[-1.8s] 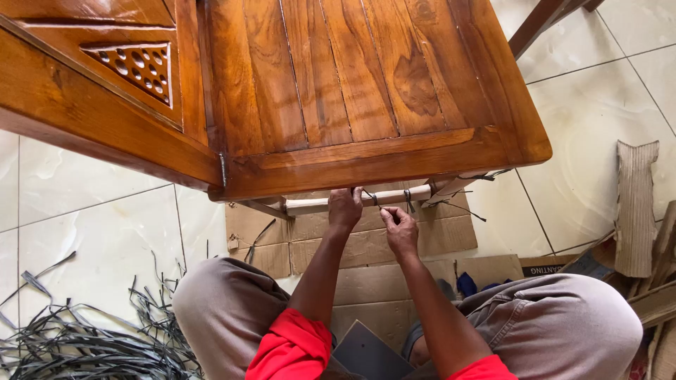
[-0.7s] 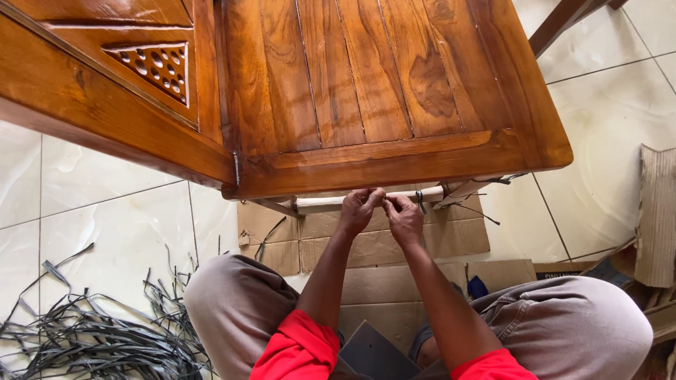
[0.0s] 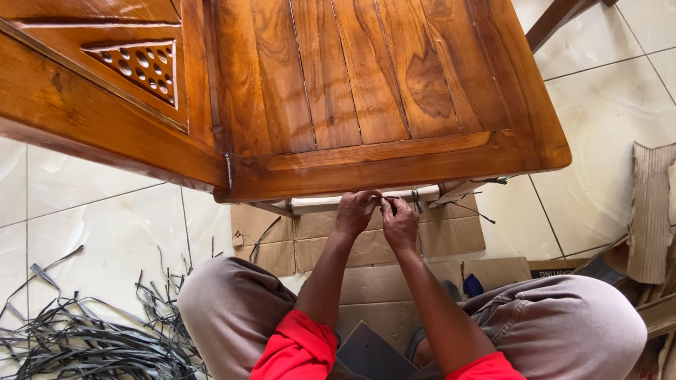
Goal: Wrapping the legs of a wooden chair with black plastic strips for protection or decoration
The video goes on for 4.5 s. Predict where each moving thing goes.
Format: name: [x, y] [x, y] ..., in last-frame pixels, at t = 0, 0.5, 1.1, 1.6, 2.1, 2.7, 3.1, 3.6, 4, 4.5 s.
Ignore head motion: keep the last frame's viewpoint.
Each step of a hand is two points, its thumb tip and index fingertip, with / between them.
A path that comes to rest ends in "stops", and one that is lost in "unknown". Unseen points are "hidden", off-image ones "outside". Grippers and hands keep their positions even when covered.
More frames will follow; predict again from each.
right hand: [385, 200]/[383, 201] [386, 200]/[388, 200] [382, 204]/[380, 201] [383, 205]/[382, 201] [385, 203]/[383, 200] [383, 205]/[382, 201] [384, 209]/[384, 206] [386, 215]/[387, 216] [386, 217]/[388, 219] [382, 223]/[384, 226]

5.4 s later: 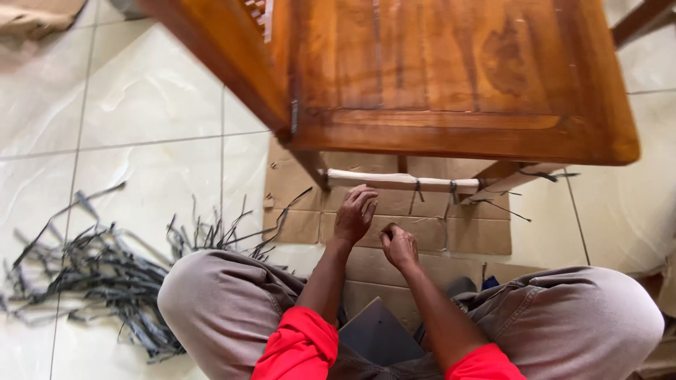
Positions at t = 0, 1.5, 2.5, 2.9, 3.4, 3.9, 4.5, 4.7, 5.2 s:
black plastic strip: hidden [331, 224] [365, 220] [378, 226] [373, 212] [363, 202] [366, 214] [366, 209] [358, 196]
left hand: [375, 203]/[379, 196] [330, 235]/[325, 226] [368, 230]/[368, 225] [361, 197]/[366, 189] [364, 190]/[367, 177] [364, 183]/[364, 174] [366, 178]/[365, 176] stops
right hand: [382, 234]/[382, 232] [347, 238]/[347, 240] [370, 220]/[374, 216] [383, 219]/[387, 218] [380, 203]/[381, 201] [368, 190]/[370, 190] [364, 192]/[366, 191] [366, 195]/[366, 196] [357, 210]/[351, 209]

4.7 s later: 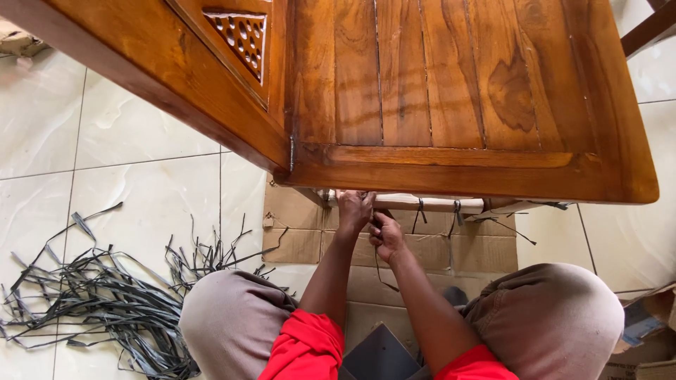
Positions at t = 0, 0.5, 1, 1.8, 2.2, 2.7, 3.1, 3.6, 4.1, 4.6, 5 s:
black plastic strip: [374, 227] [366, 215] [365, 209] [375, 194] [376, 201] [372, 208] [367, 206] [367, 207] [370, 204] [369, 206] [375, 204]
right hand: [374, 213]/[374, 214] [366, 230]/[360, 227] [369, 218]/[367, 222] [380, 184]/[377, 194] [388, 190]/[383, 210] [372, 213]/[381, 206] [366, 220]/[365, 224] [366, 222]/[366, 227] [370, 216]/[373, 214] [368, 213]/[367, 211] [375, 207]/[376, 206]

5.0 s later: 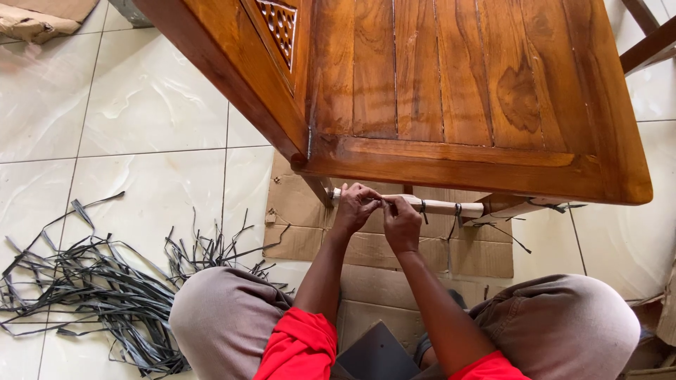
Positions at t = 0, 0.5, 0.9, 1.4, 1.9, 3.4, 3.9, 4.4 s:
left hand: [380, 203]/[381, 199] [376, 203]/[380, 199] [374, 202]/[379, 197] [375, 202]/[378, 196] [370, 191]/[369, 193] [379, 195]/[373, 199] [365, 199]/[377, 190] [371, 198]/[374, 196]

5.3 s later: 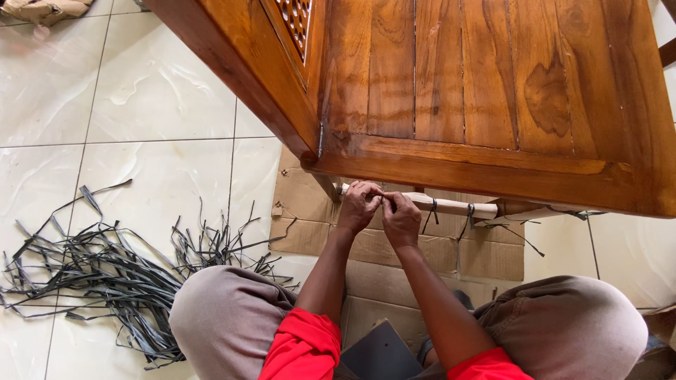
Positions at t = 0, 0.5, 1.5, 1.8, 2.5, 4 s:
varnished wooden chair: [432, 93] [432, 93] [432, 93] [432, 93] [432, 93] [427, 74]
black plastic strip: [381, 196] [382, 197] [382, 195] [384, 196] [383, 201] [462, 157]
left hand: [378, 198]/[381, 196] [378, 197]/[381, 196] [380, 197]/[382, 196] [379, 196]/[381, 196] [377, 194]/[380, 193] [317, 159]/[299, 156]
right hand: [383, 199]/[383, 197] [384, 201]/[384, 199] [382, 202]/[383, 198] [383, 202]/[384, 200] [382, 213]/[384, 214] [483, 188]/[512, 180]

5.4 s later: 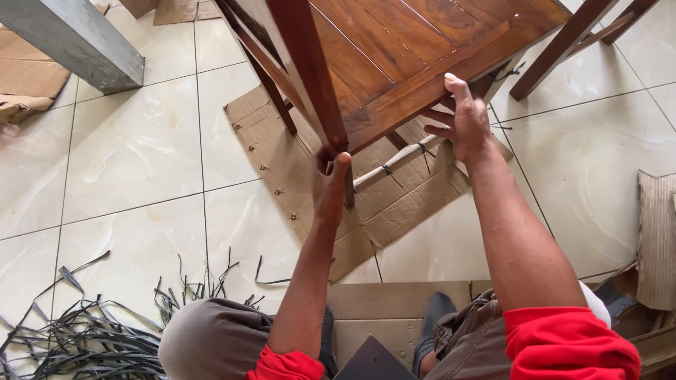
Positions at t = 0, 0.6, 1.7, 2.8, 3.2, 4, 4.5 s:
narrow curved cardboard piece: [657, 241] [657, 241] [657, 241] [657, 241] outside [530, 233] [454, 247]
left hand: [351, 155]/[337, 145] [398, 179]/[382, 163] [411, 223]/[389, 222] [493, 305]/[486, 297] [477, 310]/[478, 298] [482, 266]/[473, 265] [464, 244]/[468, 231]
right hand: [449, 75]/[454, 81] [498, 66]/[480, 61] [443, 190]/[430, 198] [619, 312]/[638, 317] [652, 313]/[668, 305] [498, 267]/[507, 263] [427, 288]/[422, 290]

